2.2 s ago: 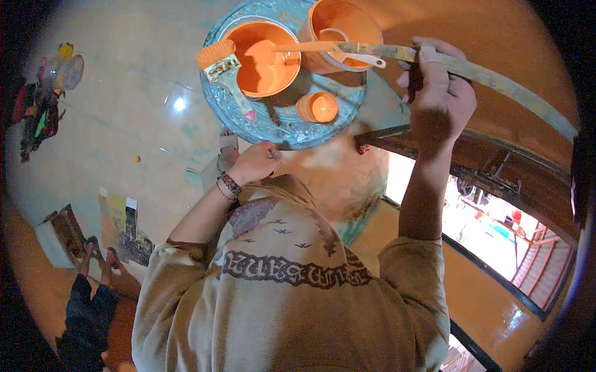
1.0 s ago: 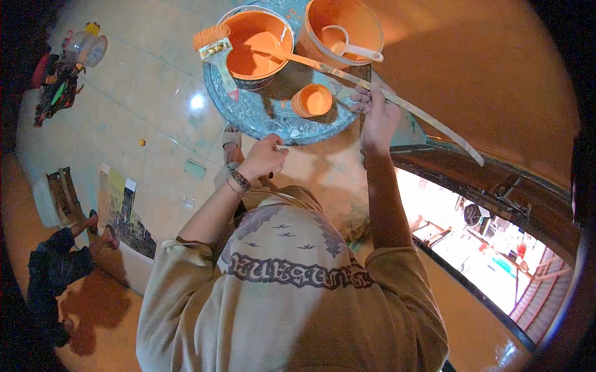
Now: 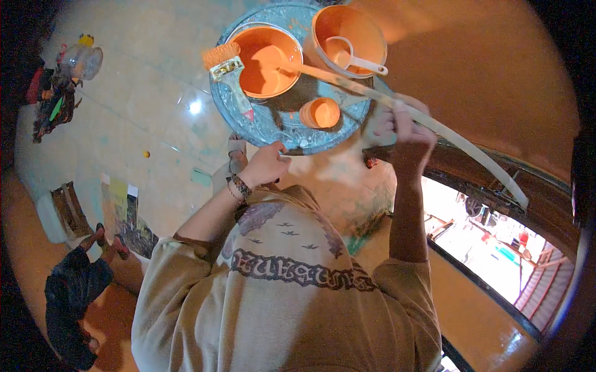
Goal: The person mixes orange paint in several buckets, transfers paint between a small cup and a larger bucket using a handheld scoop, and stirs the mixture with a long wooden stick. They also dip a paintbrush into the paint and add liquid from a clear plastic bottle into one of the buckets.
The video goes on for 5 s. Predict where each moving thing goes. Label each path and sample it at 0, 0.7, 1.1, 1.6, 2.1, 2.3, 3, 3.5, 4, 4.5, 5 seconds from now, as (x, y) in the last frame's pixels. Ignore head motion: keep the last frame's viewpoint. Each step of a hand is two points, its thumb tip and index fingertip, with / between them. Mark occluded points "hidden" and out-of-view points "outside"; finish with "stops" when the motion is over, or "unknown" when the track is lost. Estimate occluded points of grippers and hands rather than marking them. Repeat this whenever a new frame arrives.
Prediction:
long wooden stirring stick: (396, 104) (396, 132) (412, 119) (386, 68) (381, 29) (375, 25) (371, 28) (359, 21) (372, 65) (359, 68) (356, 69)
left hand: (291, 158)/(283, 151) (299, 158)/(300, 144) (360, 115)/(372, 90) (352, 77)/(363, 65) (375, 40)/(368, 35) (372, 30)/(367, 31) (374, 36)/(371, 35) (368, 30)/(370, 24) (376, 71)/(377, 60) (343, 70)/(351, 53) (265, 188)/(270, 171)
right hand: (399, 102)/(397, 96) (379, 121)/(374, 116) (389, 102)/(382, 103) (430, 104)/(448, 81) (401, 23)/(409, 16) (405, 7)/(413, 3) (392, 11)/(401, 7) outside (373, 147)/(375, 142) (304, 127)/(331, 120) (298, 114)/(327, 112)

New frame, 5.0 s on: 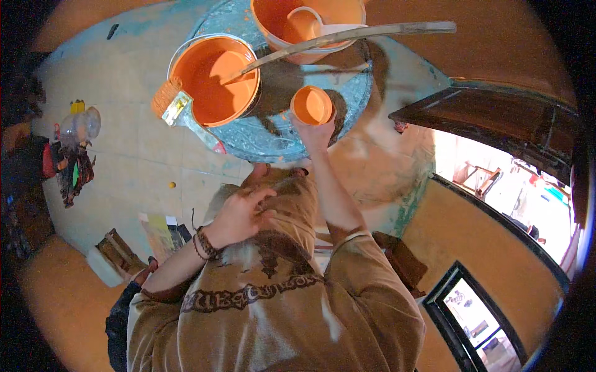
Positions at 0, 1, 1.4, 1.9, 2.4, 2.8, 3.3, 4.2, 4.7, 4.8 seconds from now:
wide paintbrush with orange bristles: (180, 112) (179, 117) (189, 119) (453, 236) (406, 235) (459, 236) (493, 226) (521, 178) (517, 198) (517, 199)
small orange paint cup: (312, 106) (320, 109) (320, 111) (288, 176) (341, 218) (418, 204) (479, 202) (527, 173) (536, 167) (536, 165)
left hand: (270, 214)/(270, 194) (332, 123)/(303, 94) (327, 126)/(307, 98) (301, 183)/(281, 144) (334, 229)/(339, 176) (411, 227)/(425, 185) (466, 219)/(483, 203) (522, 187)/(527, 170) (532, 175)/(536, 172) (532, 170)/(534, 168)
right hand: (292, 112)/(326, 97) (207, 150)/(217, 141) (229, 162)/(229, 154) (434, 259)/(434, 252) (418, 255)/(414, 245) (459, 250)/(455, 240) (484, 238)/(483, 234) (515, 187)/(514, 183) (509, 207)/(508, 204) (509, 208)/(508, 205)

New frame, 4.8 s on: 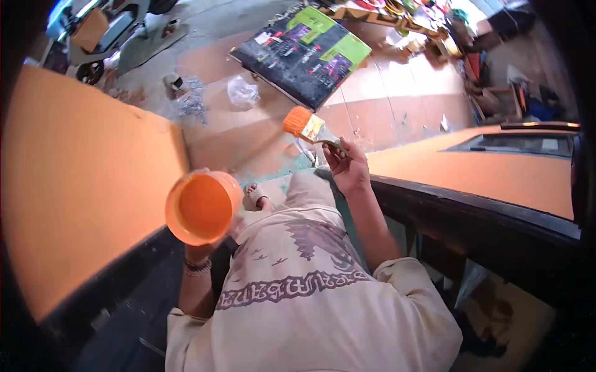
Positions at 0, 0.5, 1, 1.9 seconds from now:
wide paintbrush with orange bristles: (315, 130) (294, 57) (303, 57) (365, 52)
small orange paint cup: (204, 207) (188, 104) (208, 48) (273, 43)
left hand: (234, 220)/(204, 180) (215, 122)/(203, 91) (219, 66)/(219, 32) (288, 64)/(285, 33)
right hand: (346, 138)/(338, 138) (320, 63)/(314, 64) (324, 65)/(319, 67) (389, 62)/(381, 60)

